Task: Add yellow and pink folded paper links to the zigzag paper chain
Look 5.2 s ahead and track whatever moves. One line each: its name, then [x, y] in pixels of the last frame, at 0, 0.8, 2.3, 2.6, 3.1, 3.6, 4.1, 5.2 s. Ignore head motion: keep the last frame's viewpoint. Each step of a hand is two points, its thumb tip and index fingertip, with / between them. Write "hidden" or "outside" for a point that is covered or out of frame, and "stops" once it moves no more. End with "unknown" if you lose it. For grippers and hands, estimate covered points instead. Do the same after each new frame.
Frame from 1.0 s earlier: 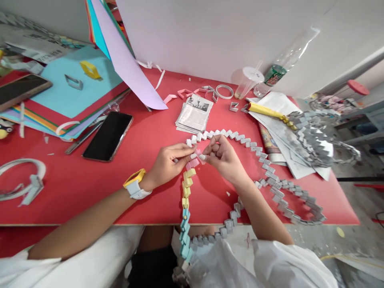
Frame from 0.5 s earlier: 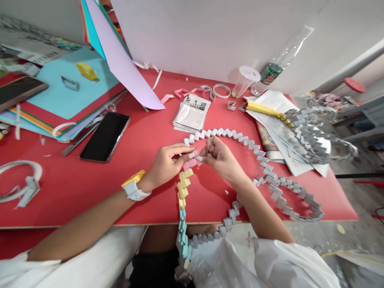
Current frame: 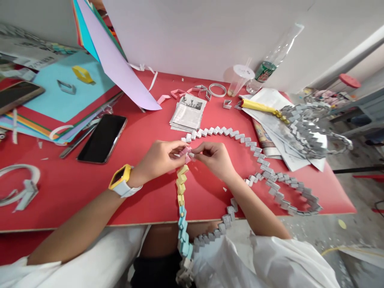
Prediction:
zigzag paper chain: [181, 192] [183, 188] [181, 186] [175, 185] [179, 188] [185, 194] [164, 191] [167, 194]
left hand: [189, 156]/[190, 148] [186, 150]/[192, 143] [190, 150]/[184, 149] [186, 149]/[189, 137] [185, 154]/[196, 140] [193, 152]/[183, 157] [190, 154]/[183, 157] [204, 165]/[199, 173]
right hand: [194, 154]/[193, 155] [192, 151]/[193, 155] [196, 148]/[199, 153] [197, 151]/[200, 152] [198, 150]/[202, 149] [202, 153]/[206, 154] [195, 155]/[186, 144] [197, 146]/[201, 153]

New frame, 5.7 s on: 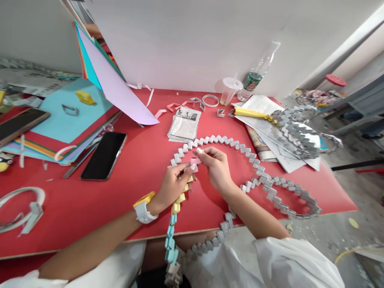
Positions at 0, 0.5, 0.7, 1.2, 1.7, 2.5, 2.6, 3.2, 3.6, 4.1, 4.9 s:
zigzag paper chain: [176, 208] [178, 198] [180, 206] [166, 214] [172, 215] [174, 208] [174, 208] [188, 202] [186, 202] [184, 209] [184, 205]
left hand: [197, 166]/[197, 170] [196, 167]/[195, 170] [195, 172]/[195, 172] [194, 169]/[192, 167] [194, 171]/[194, 164] [188, 173]/[187, 173] [189, 173]/[188, 171] [196, 172]/[196, 170] [194, 168]/[194, 173] [198, 168]/[195, 172] [195, 161]/[189, 167]
right hand: [196, 151]/[199, 157] [202, 144]/[203, 151] [206, 142]/[204, 150] [187, 158]/[187, 160] [194, 156]/[194, 158] [204, 155]/[203, 154] [204, 155]/[203, 154] [198, 153]/[198, 153] [199, 151]/[202, 143] [200, 152]/[203, 143] [202, 155]/[198, 147]

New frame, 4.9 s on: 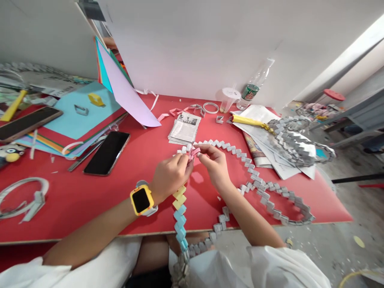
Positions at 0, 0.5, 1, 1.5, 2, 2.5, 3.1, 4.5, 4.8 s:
zigzag paper chain: [179, 202] [179, 199] [177, 202] [177, 204] [177, 204] [177, 199] [177, 201] [178, 200] [178, 194]
left hand: [191, 161]/[186, 166] [190, 162]/[187, 164] [188, 162]/[189, 151] [187, 163]/[189, 154] [186, 163]/[189, 153] [186, 160]/[187, 153] [186, 162]/[190, 158] [190, 169]/[191, 153] [188, 162]/[183, 149]
right hand: [198, 155]/[195, 148] [198, 159]/[193, 148] [191, 161]/[186, 150] [190, 163]/[185, 153] [187, 162]/[189, 149] [187, 162]/[188, 149] [185, 162]/[193, 155] [192, 153]/[191, 159] [196, 152]/[196, 148]

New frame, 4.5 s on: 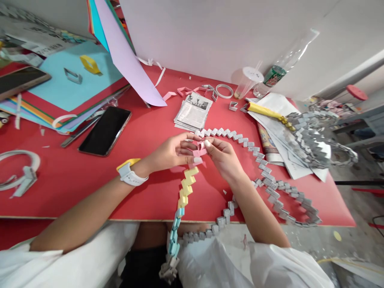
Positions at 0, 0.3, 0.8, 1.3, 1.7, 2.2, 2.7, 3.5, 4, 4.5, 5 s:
zigzag paper chain: [185, 192] [186, 186] [188, 183] [187, 183] [187, 183] [183, 185] [177, 191] [177, 186] [172, 192] [184, 176] [203, 178]
folded pink paper link: [169, 94] [169, 94] [169, 94] [169, 94] [169, 94] [169, 94] [169, 94] [169, 94] [169, 94] [169, 94] [178, 93]
left hand: [200, 159]/[201, 141] [200, 152]/[195, 136] [197, 154]/[196, 142] [198, 153]/[197, 141] [198, 154]/[196, 135] [194, 154]/[199, 134] [191, 158]/[205, 141] [197, 150]/[196, 135] [199, 159]/[202, 150] [186, 115]/[193, 111] [178, 101]/[177, 98]
right hand: [204, 142]/[202, 148] [211, 141]/[211, 136] [217, 147]/[208, 142] [217, 146]/[207, 140] [219, 144]/[210, 137] [212, 146]/[204, 140] [210, 142]/[200, 149] [207, 148]/[201, 137] [212, 146]/[212, 143] [205, 139]/[203, 143] [213, 138]/[210, 130]

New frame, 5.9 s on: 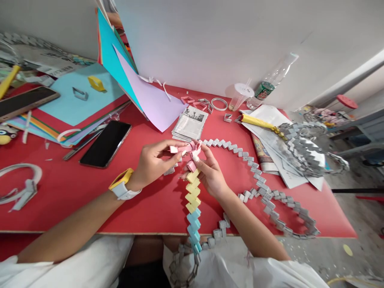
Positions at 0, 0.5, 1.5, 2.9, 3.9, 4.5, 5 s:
zigzag paper chain: [193, 198] [193, 199] [191, 206] [183, 199] [182, 204] [183, 206] [183, 208]
folded pink paper link: [182, 149] [181, 150] [167, 153] [169, 155] [180, 161] [176, 162] [175, 159]
left hand: [183, 153]/[184, 145] [183, 154]/[184, 148] [182, 149]/[174, 150] [179, 149]/[179, 148] [185, 159]/[191, 153] [187, 158]/[188, 156] [187, 156]/[187, 155]
right hand: [194, 158]/[193, 143] [194, 159]/[192, 142] [189, 163]/[186, 147] [185, 166]/[186, 147] [188, 169]/[195, 158] [190, 163]/[196, 156] [190, 164]/[196, 157]

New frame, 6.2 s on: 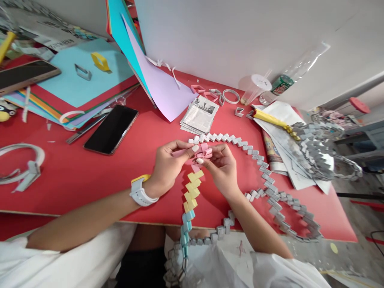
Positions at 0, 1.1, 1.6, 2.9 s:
folded pink paper link: [188, 151] [204, 149] stops
left hand: [199, 148]/[195, 146] [205, 151]/[204, 144] [200, 148]/[197, 144] [202, 150]/[202, 152]
right hand: [198, 161]/[209, 154] [205, 157]/[216, 150] [201, 161]/[207, 141] [201, 164]/[208, 147]

